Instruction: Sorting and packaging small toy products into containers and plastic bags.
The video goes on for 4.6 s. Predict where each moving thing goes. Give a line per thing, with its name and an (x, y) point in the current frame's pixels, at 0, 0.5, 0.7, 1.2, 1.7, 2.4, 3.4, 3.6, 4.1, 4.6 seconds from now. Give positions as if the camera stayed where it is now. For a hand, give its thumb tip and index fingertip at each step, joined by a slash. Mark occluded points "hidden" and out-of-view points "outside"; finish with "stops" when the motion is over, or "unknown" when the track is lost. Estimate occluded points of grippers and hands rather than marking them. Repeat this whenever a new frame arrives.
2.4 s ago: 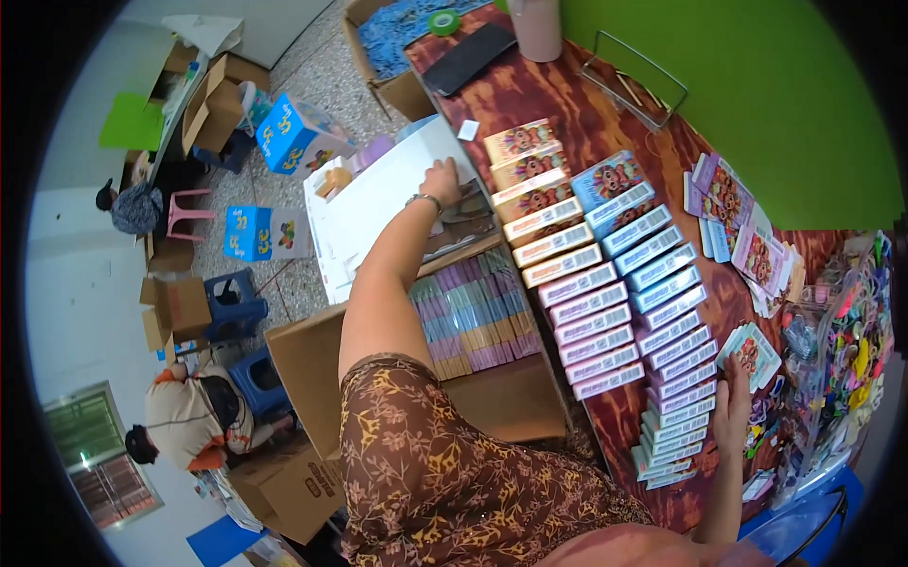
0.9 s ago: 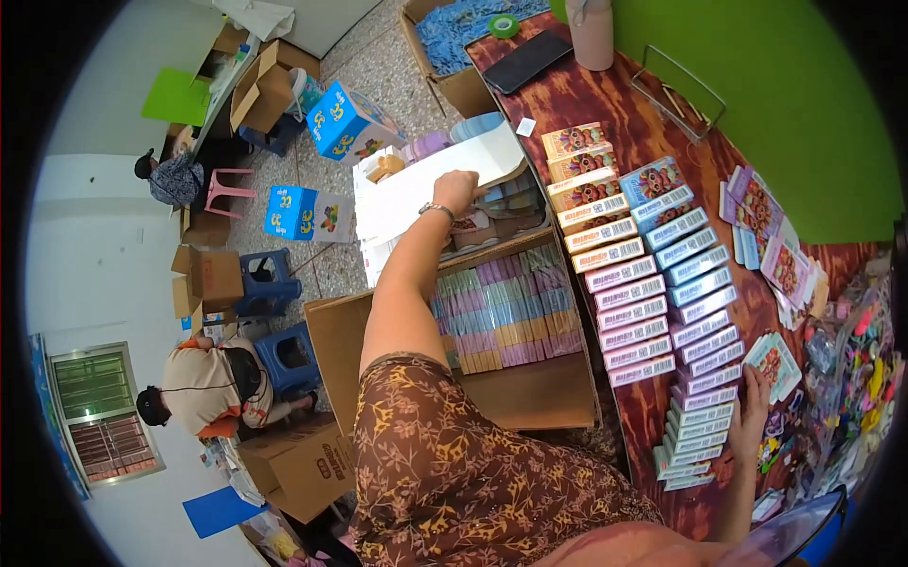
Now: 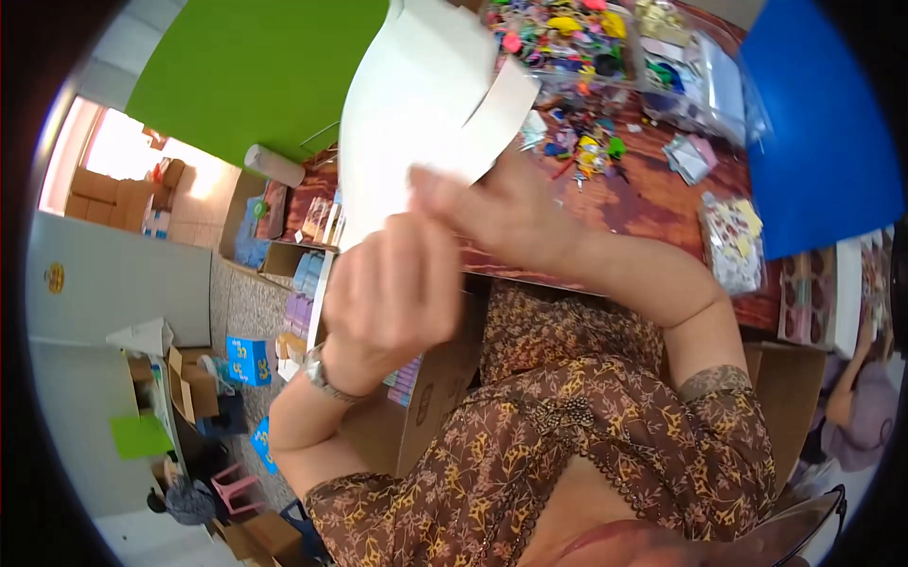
white cardboard tray blank: (418, 120) (645, 200) (651, 192) (630, 217) (618, 225) (615, 239) (616, 242) (618, 242) (615, 242) (641, 130)
left hand: (420, 230)/(415, 213) (577, 95)/(547, 45) (632, 109)/(624, 73) (621, 127)/(634, 119) (622, 140)/(627, 138) (626, 144)/(628, 138) (623, 151)/(629, 143) (628, 156)/(630, 146) (630, 148)/(633, 147) (502, 30)/(509, 28)
right hand: (416, 187)/(416, 114) (734, 158)/(727, 112) (716, 152)/(717, 122) (696, 164)/(693, 153) (670, 156)/(665, 145) (654, 162)/(658, 152) (650, 170)/(632, 146) (651, 171)/(634, 146) (654, 167)/(653, 161) (751, 131)/(737, 114)

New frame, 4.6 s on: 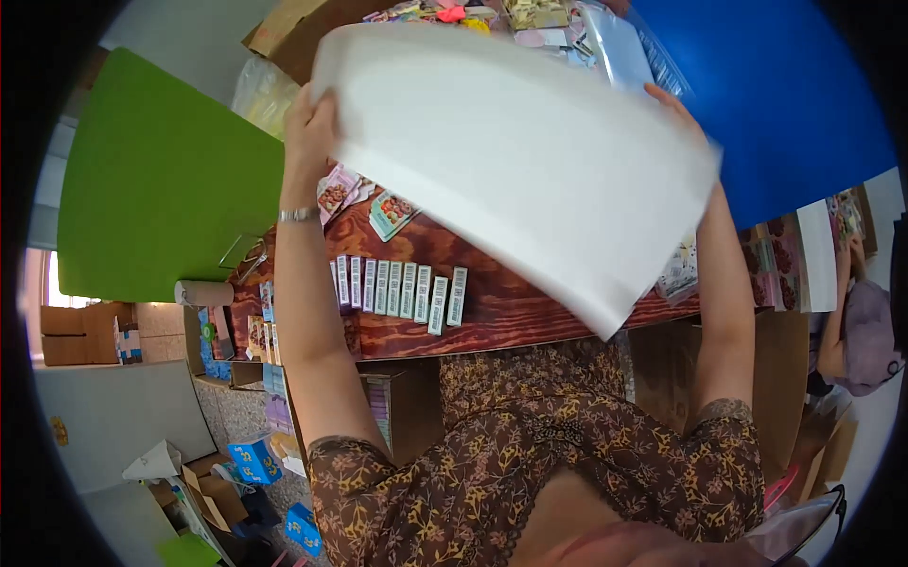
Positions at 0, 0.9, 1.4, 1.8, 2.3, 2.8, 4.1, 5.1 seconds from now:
white cardboard tray blank: (518, 163) (550, 260) (545, 268) (546, 267) (547, 273) (548, 276) (552, 282) (560, 284)
left hand: (336, 107)/(345, 98) (508, 194)/(499, 174) (504, 196)/(505, 173) (501, 191)/(497, 185) (506, 188)/(508, 183) (517, 196)/(525, 194) (530, 193)/(533, 191) (532, 189)/(532, 181)
right hand: (655, 107)/(634, 88) (584, 212)/(595, 168) (591, 174)/(600, 152) (588, 183)/(596, 173) (581, 192)/(575, 187) (572, 193)/(565, 191) (566, 191)/(562, 187) (569, 190)/(553, 187)

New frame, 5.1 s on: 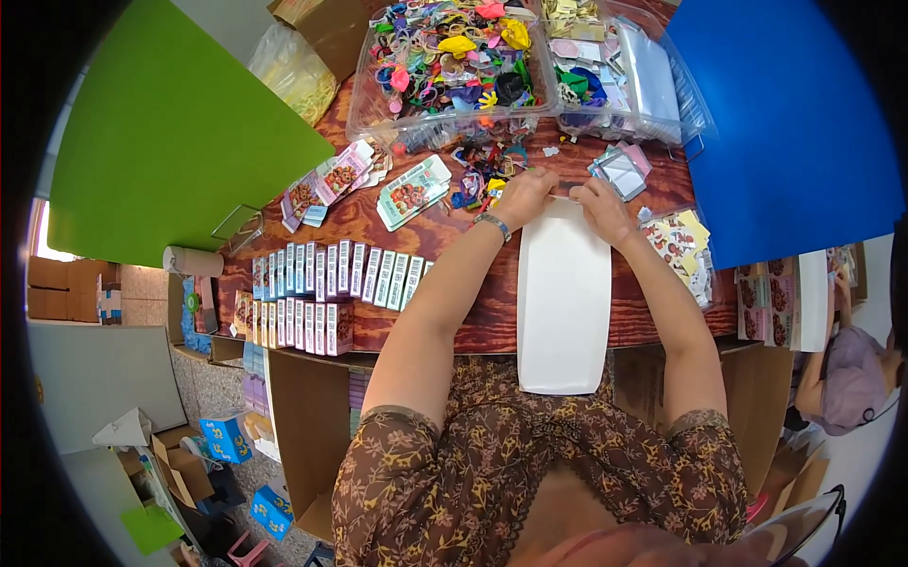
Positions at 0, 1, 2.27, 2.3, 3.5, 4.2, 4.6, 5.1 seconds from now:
white cardboard tray blank: (565, 295) (567, 296) (553, 303) (554, 303) (458, 352) stops
bunch of mint green boxes: (404, 281) (404, 281) (404, 281) (404, 281) (418, 263) (434, 244) (455, 267) (490, 287)
left hand: (549, 197)/(551, 188) (553, 204)/(554, 191) (367, 285)/(359, 272) (367, 295)/(358, 282) (406, 289)/(399, 268) (475, 289)/(430, 264) (513, 342)/(469, 299) (523, 364)/(502, 321)
right hand: (586, 203)/(572, 198) (577, 214)/(570, 202) (670, 315)/(678, 270) (664, 319)/(669, 275) (446, 225)/(456, 197) (463, 196)/(474, 181) (492, 209)/(490, 189) (505, 247)/(502, 223)

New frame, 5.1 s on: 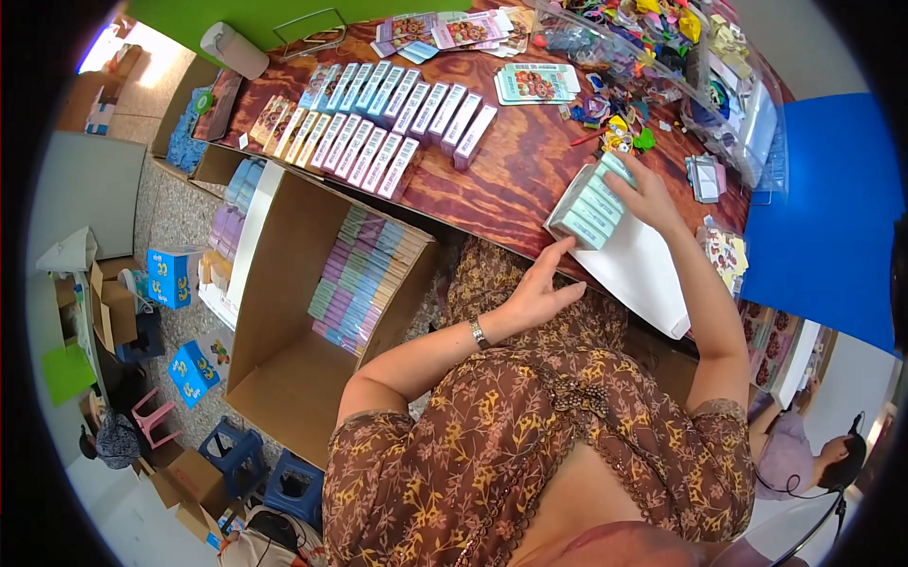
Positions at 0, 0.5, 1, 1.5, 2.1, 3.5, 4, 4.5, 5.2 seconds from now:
bunch of mint green boxes: (596, 203) (557, 179) stops
bunch of purple boxes: (443, 116) (443, 116) (443, 116) (440, 109) (452, 109) (641, 221) (596, 209) (597, 217) (597, 217)
bunch of light blue boxes: (357, 89) (357, 89) (357, 89) (357, 89) (357, 89) (357, 89) (357, 89) (357, 89) (391, 73)
left hand: (583, 291)/(573, 242) (550, 259)/(533, 218) (428, 142)/(422, 120) (421, 119)/(402, 110) (437, 78)/(423, 79) (626, 300)/(591, 226) (588, 281)/(563, 217) (420, 155)/(412, 130) (363, 56)/(354, 64)
right hand: (609, 177)/(610, 156) (582, 159)/(579, 132) (509, 141)/(478, 96) (475, 125)/(433, 119) (502, 123)/(461, 87) (674, 210)/(672, 180) (615, 191)/(614, 166) (572, 109)/(563, 75) (415, 92)/(421, 50)

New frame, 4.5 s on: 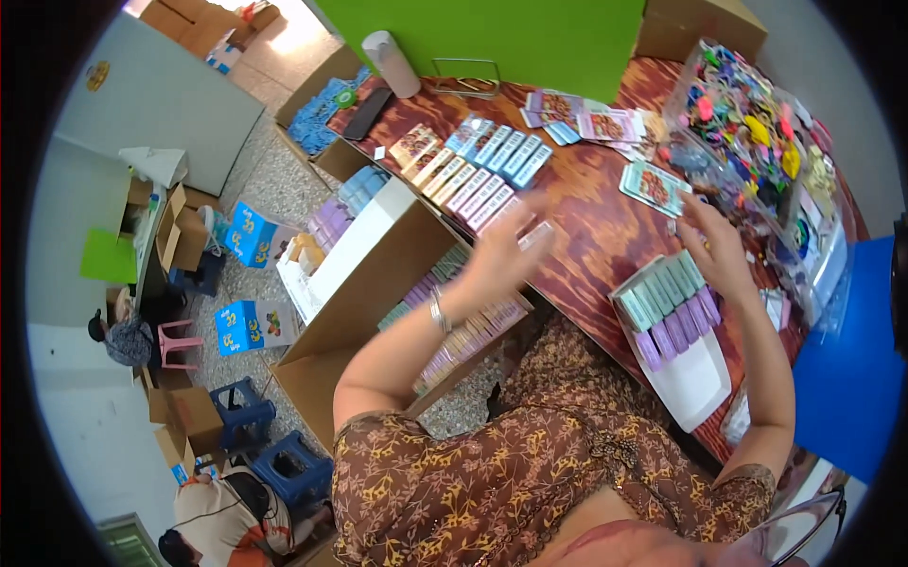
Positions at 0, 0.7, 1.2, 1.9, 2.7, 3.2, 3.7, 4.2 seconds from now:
white cardboard tray blank: (675, 340) (675, 340) (675, 340) (675, 340) (675, 340) (675, 340) (675, 331) (653, 283)
bunch of mint green boxes: (660, 289) (660, 289) (660, 289) (660, 289) (660, 289) (660, 289) (656, 274) (621, 213)
bunch of purple boxes: (678, 327) (678, 327) (678, 327) (678, 327) (678, 327) (678, 327) (673, 313) (645, 250)
bunch of light blue boxes: (499, 150) (534, 142) (591, 180) (739, 369) (698, 359) (698, 355) (698, 345) (665, 287)
left hand: (551, 235)/(550, 210) (514, 119)/(501, 121) (578, 170)/(553, 162) (692, 426)/(703, 354) (661, 420)/(659, 361) (608, 352)/(608, 325) (628, 337)/(596, 272) (588, 278)/(554, 232)
right hand: (682, 230)/(682, 196) (552, 169)/(564, 130) (613, 175)/(627, 163) (763, 360)/(771, 334) (710, 338)/(717, 314) (732, 352)/(735, 328) (724, 338)/(721, 316) (711, 280)/(723, 261)

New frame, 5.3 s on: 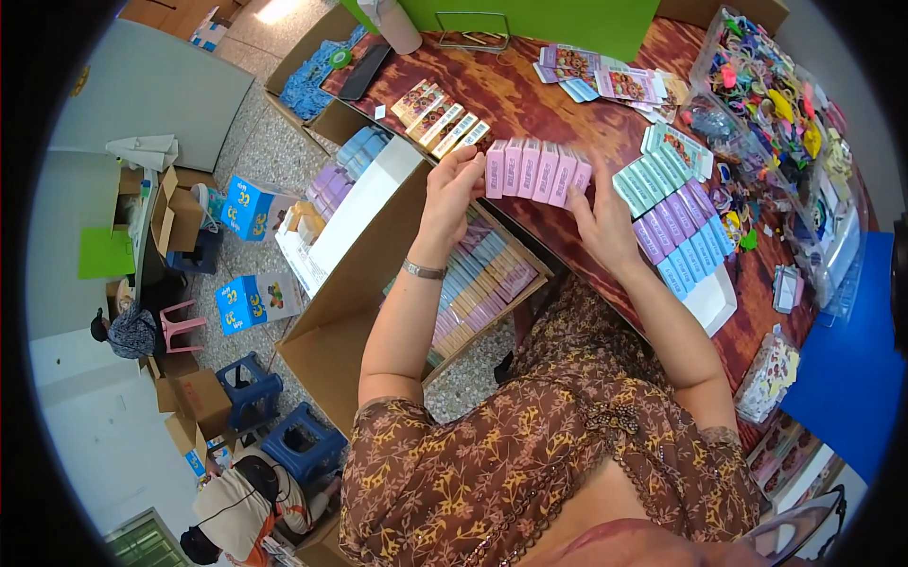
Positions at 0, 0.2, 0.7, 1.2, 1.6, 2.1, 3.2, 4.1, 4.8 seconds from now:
white cardboard tray blank: (682, 252) (682, 252) (682, 252) (682, 252) (682, 252) (682, 252) (629, 203) stops
bunch of mint green boxes: (651, 179) (651, 179) (651, 179) (651, 179) (651, 179) (651, 179) (583, 127) stops
bunch of purple boxes: (674, 221) (674, 221) (674, 221) (674, 221) (674, 221) (674, 221) (615, 162) stops
bunch of light blue boxes: (697, 258) (697, 258) (697, 258) (697, 258) (697, 258) (697, 258) (646, 197) stops
bunch of pink boxes: (538, 172) (531, 171) (534, 167) (738, 292) (736, 324) (706, 286) (672, 232) stops
bunch of yellow boxes: (440, 120) (440, 120) (440, 120) (440, 120) (440, 120) (440, 120) (440, 120) (457, 133) (739, 319)
left hand: (480, 156)/(480, 151) (485, 156)/(488, 154) (495, 169)/(494, 150) (686, 373)/(729, 339) (672, 416)/(716, 366) (657, 374)/(673, 311) (612, 307)/(612, 251) (429, 112)/(432, 113) (676, 358)/(691, 306)
right hand: (575, 190)/(594, 151) (564, 194)/(583, 152) (561, 197)/(583, 153) (779, 312)/(783, 275) (761, 311)/(767, 285) (722, 275)/(733, 247) (688, 214)/(704, 187) (477, 184)/(491, 135) (780, 337)/(789, 300)

